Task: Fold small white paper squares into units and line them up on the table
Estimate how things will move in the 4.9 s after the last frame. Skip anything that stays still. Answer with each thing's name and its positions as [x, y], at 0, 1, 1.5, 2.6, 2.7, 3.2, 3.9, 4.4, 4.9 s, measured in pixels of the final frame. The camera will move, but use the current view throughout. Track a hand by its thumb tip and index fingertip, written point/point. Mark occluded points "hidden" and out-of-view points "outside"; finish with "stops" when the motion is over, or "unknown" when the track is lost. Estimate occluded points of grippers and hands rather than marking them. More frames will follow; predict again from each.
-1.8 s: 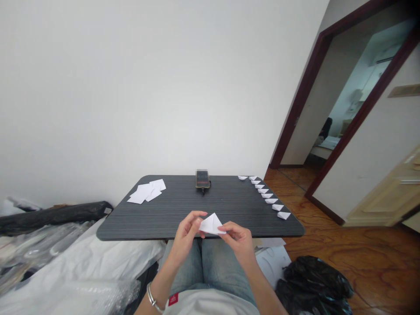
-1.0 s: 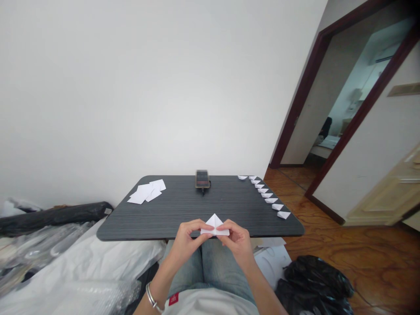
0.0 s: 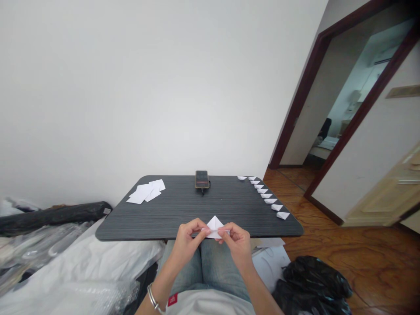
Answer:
left hand: [210, 229]/[208, 236] [215, 229]/[209, 222] [214, 228]/[210, 226] [213, 228]/[213, 238] [212, 227]/[214, 235] [203, 222]/[206, 216] [201, 227]/[205, 232] [201, 228]/[207, 235] [208, 232]/[212, 238]
right hand: [218, 230]/[218, 234] [222, 226]/[223, 222] [221, 224]/[218, 231] [221, 226]/[215, 231] [221, 226]/[215, 229] [224, 224]/[219, 225] [220, 230]/[220, 231] [219, 231]/[220, 230] [224, 224]/[225, 223]

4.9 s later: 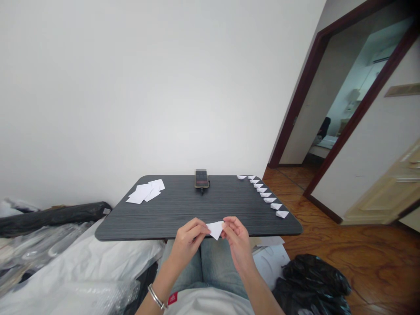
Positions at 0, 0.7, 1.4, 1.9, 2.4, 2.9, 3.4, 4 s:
left hand: [207, 230]/[212, 237] [208, 234]/[209, 236] [208, 230]/[207, 226] [208, 231]/[206, 223] [207, 227]/[204, 224] [207, 227]/[203, 225] [209, 227]/[203, 229] [201, 219]/[205, 217]

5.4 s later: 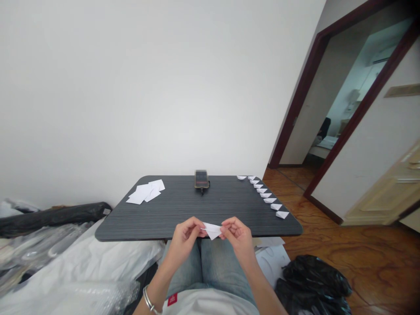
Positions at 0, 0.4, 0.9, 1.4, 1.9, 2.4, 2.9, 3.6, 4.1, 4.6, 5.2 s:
white origami paper: [212, 230] [210, 230] [212, 231] [213, 228] [216, 232] [215, 234] [211, 231] [209, 231] [218, 224] [208, 230] [209, 229]
left hand: [204, 225]/[204, 229] [214, 229]/[210, 232] [213, 227]/[214, 232] [207, 224]/[209, 222] [211, 226]/[212, 226] [212, 226]/[212, 232] [209, 224]/[208, 230] [203, 223]/[208, 225] [184, 214]/[188, 208] [204, 229]/[210, 230] [211, 231]/[208, 239]
right hand: [220, 226]/[222, 227] [219, 229]/[220, 229] [217, 230]/[217, 230] [220, 225]/[220, 231] [217, 227]/[218, 234] [215, 230]/[216, 238] [219, 227]/[218, 233] [218, 226]/[217, 233] [227, 220]/[228, 227] [222, 222]/[220, 235] [214, 232]/[215, 240]

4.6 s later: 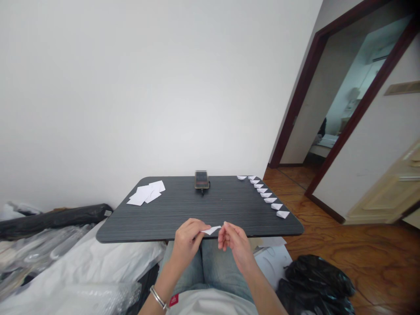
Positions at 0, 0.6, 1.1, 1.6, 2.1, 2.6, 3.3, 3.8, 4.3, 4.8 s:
left hand: [205, 229]/[211, 230] [212, 232]/[209, 240] [209, 229]/[203, 237] [203, 222]/[202, 233] [209, 226]/[207, 236] [210, 229]/[208, 238] [210, 228]/[208, 239] [209, 228]/[207, 233] [210, 228]/[207, 225] [209, 227]/[208, 227]
right hand: [223, 222]/[221, 235] [214, 232]/[216, 240] [216, 229]/[222, 238] [219, 226]/[220, 235] [221, 224]/[215, 234] [215, 232]/[215, 239] [212, 232]/[214, 241] [215, 230]/[216, 239] stops

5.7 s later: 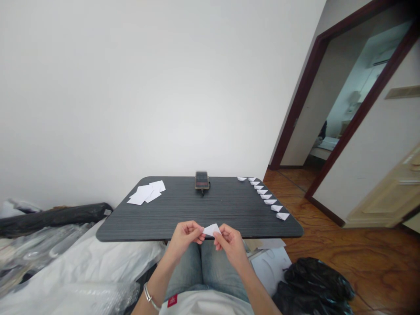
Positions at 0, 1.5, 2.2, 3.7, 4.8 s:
left hand: [206, 228]/[203, 234] [206, 226]/[202, 228] [206, 227]/[204, 226] [209, 226]/[215, 236] [205, 223]/[206, 234]
right hand: [213, 231]/[216, 239] [217, 227]/[219, 238] [217, 228]/[216, 223] [220, 233]/[209, 230] [213, 232]/[210, 240]

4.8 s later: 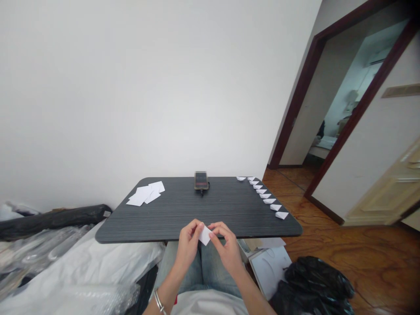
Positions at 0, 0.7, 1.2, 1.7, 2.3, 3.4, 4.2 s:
left hand: [204, 223]/[205, 234] [207, 227]/[207, 231] [205, 225]/[205, 223] [206, 227]/[206, 225] [207, 231]/[208, 228] [208, 230]/[207, 237] [208, 229]/[205, 235]
right hand: [212, 232]/[210, 240] [210, 233]/[208, 241] [210, 232]/[209, 236] [210, 234]/[210, 229] [211, 235]/[210, 234] [213, 231]/[214, 236] [215, 230]/[215, 238]

